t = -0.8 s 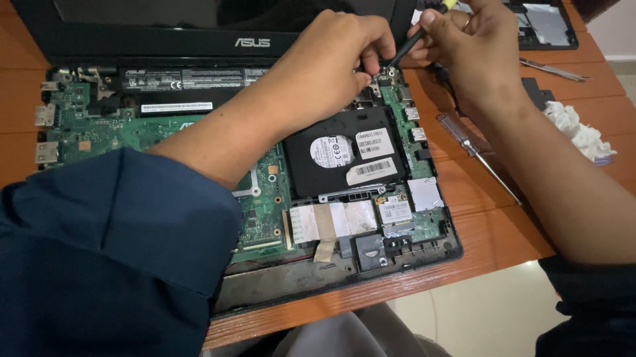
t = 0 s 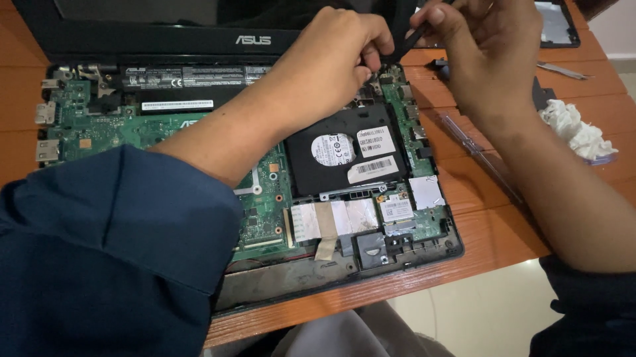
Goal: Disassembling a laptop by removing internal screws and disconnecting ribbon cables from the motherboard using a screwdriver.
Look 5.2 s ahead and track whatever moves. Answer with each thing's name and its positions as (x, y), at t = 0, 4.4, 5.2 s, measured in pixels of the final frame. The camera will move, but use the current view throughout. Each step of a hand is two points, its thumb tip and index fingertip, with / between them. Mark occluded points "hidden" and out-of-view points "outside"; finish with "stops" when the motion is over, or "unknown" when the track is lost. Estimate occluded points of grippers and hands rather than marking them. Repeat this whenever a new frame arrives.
left hand: (359, 66)/(386, 55) (365, 60)/(393, 39) (393, 76)/(390, 36)
right hand: (436, 3)/(448, 3) (417, 7)/outside (422, 16)/outside

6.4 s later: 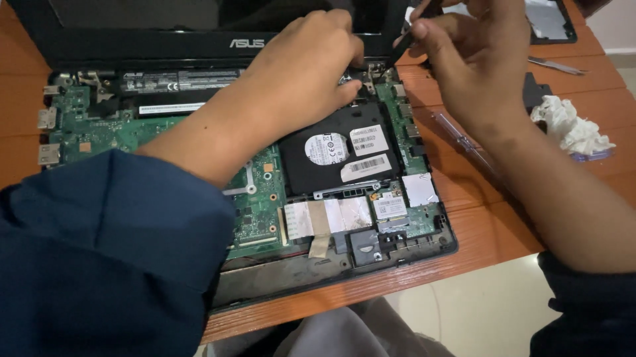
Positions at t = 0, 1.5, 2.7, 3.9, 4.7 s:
left hand: (358, 84)/(349, 66) (367, 79)/(374, 81) (368, 78)/(375, 75) (373, 81)/(373, 75) (396, 72)/(392, 61)
right hand: (418, 23)/outside (411, 26)/outside (390, 44)/outside (389, 38)/(412, 28) (414, 20)/(426, 23)

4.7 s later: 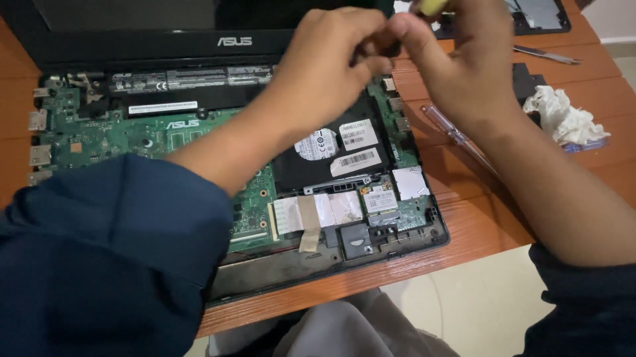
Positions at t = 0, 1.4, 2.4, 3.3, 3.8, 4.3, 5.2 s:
left hand: (387, 65)/(381, 54) (382, 54)/(383, 50) (387, 61)/(373, 47) (386, 61)/(383, 58) (396, 70)/(364, 52) (387, 54)/(386, 50) (386, 56)/(385, 48)
right hand: (402, 11)/(414, 14) (413, 7)/outside (409, 5)/outside outside/(402, 8) (399, 10)/(407, 6) outside/(399, 9) (409, 7)/(415, 1)

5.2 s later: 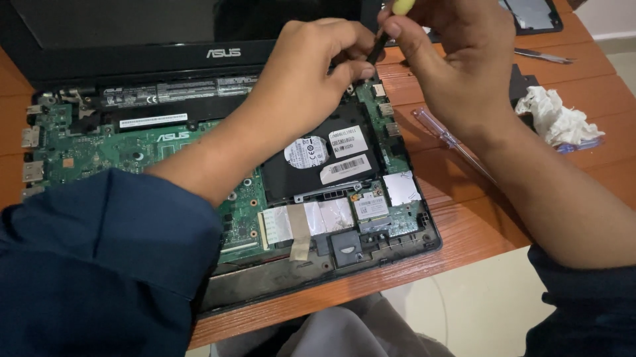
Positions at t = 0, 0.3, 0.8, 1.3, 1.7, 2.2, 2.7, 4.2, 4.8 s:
left hand: (373, 64)/(371, 56) (372, 61)/(376, 51) (374, 62)/(377, 51) (370, 64)/(372, 51) (378, 69)/(352, 61) (384, 76)/(364, 57) (387, 71)/(356, 59) (384, 73)/(369, 61) (388, 73)/(358, 62)
right hand: (390, 17)/(396, 11) (389, 19)/(396, 12) (392, 15)/(400, 11) (387, 17)/(398, 11) (395, 15)/(384, 13) (387, 11)/(389, 8) (396, 19)/(382, 10) (390, 15)/(386, 21) (381, 15)/(396, 19)

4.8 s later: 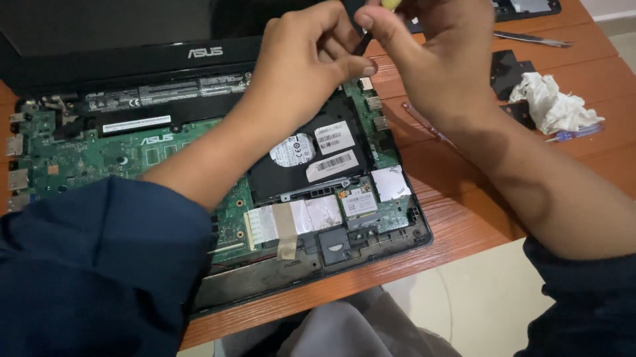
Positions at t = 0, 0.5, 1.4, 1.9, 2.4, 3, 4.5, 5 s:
left hand: (374, 65)/(342, 56) (359, 62)/(344, 68) (355, 62)/(352, 53) (366, 67)/(339, 59) (362, 60)/(359, 43) (357, 61)/(356, 53) (361, 70)/(341, 52) (372, 69)/(350, 47)
right hand: (361, 6)/(376, 9) (365, 7)/(361, 17) (367, 2)/(357, 15) (368, 2)/outside outside/(371, 4) outside/(371, 6) (362, 10)/(338, 22) (360, 6)/(364, 14)

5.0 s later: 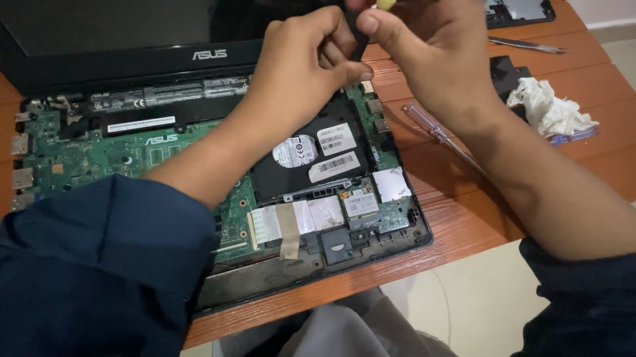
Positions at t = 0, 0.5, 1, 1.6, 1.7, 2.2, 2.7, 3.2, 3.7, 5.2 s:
black screwdriver with yellow cap: (366, 34) (370, 37) (365, 35) (358, 29) (363, 26) (361, 25) (390, 25) (400, 77) (404, 87) (419, 21)
left hand: (372, 73)/(351, 51) (366, 75)/(346, 64) (351, 63)/(357, 53) (354, 63)/(344, 57) (357, 64)/(342, 58) (362, 73)/(330, 59) (352, 91)/(362, 53) (374, 112)/(390, 87) (381, 125)/(399, 74) (327, 180)/(347, 89)
right hand: (362, 11)/(366, 20) (365, 16)/(369, 10) (367, 9)/(371, 18) (362, 14)/(353, 22) (357, 18)/(358, 20) (356, 28)/(342, 21) (383, 13)/(384, 17) (392, 79)/(398, 52) (397, 88)/(400, 68) outside

